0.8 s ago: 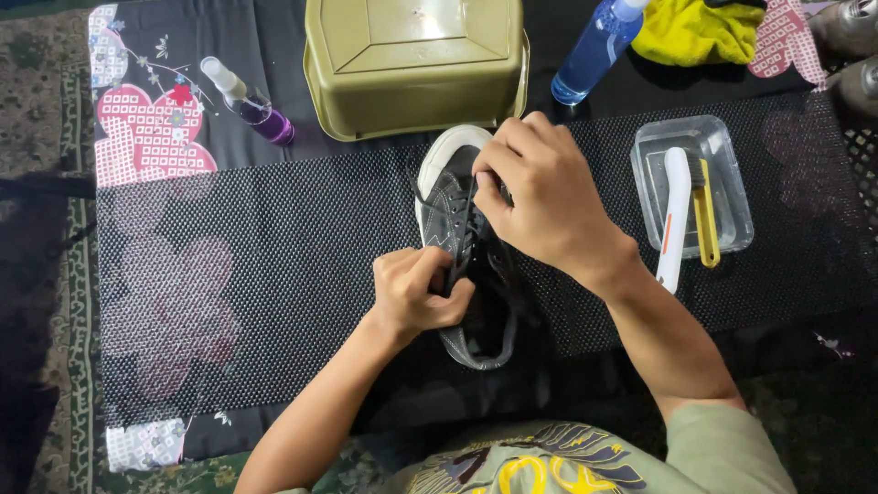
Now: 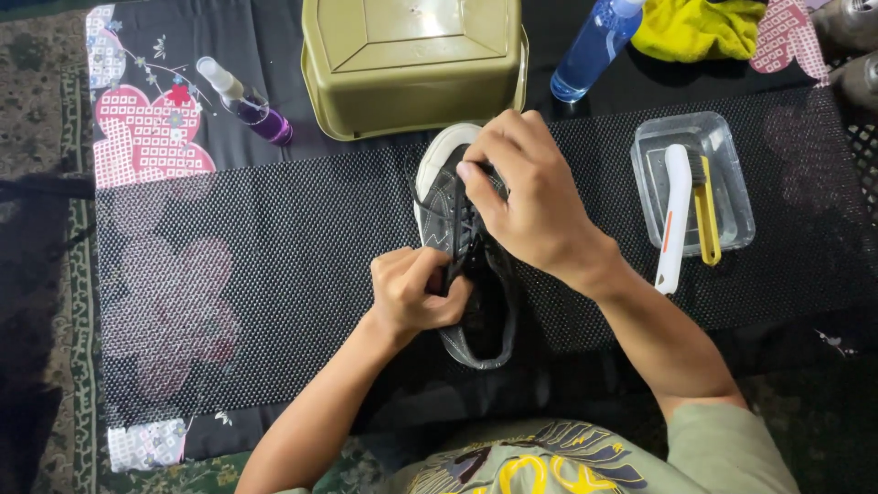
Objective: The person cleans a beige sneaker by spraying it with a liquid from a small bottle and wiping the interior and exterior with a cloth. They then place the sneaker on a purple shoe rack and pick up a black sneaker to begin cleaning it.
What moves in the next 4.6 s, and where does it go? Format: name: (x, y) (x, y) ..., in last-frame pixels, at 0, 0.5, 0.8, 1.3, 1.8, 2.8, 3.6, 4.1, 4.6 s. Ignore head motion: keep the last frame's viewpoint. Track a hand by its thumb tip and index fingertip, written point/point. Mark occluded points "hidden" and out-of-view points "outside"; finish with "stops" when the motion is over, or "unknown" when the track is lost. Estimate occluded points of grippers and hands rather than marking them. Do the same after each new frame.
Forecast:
black shoelace: (460, 217) (450, 216) (427, 234) (457, 237) (459, 232) (465, 213) (506, 219) (511, 219) (464, 231)
right hand: (461, 163)/(470, 174) (446, 181)/(443, 185) (445, 217)/(411, 179) (482, 249)/(516, 258) (475, 231)/(481, 238) (470, 204)/(486, 221) (523, 229)/(549, 249) (553, 236)/(574, 239) (503, 233)/(472, 209)

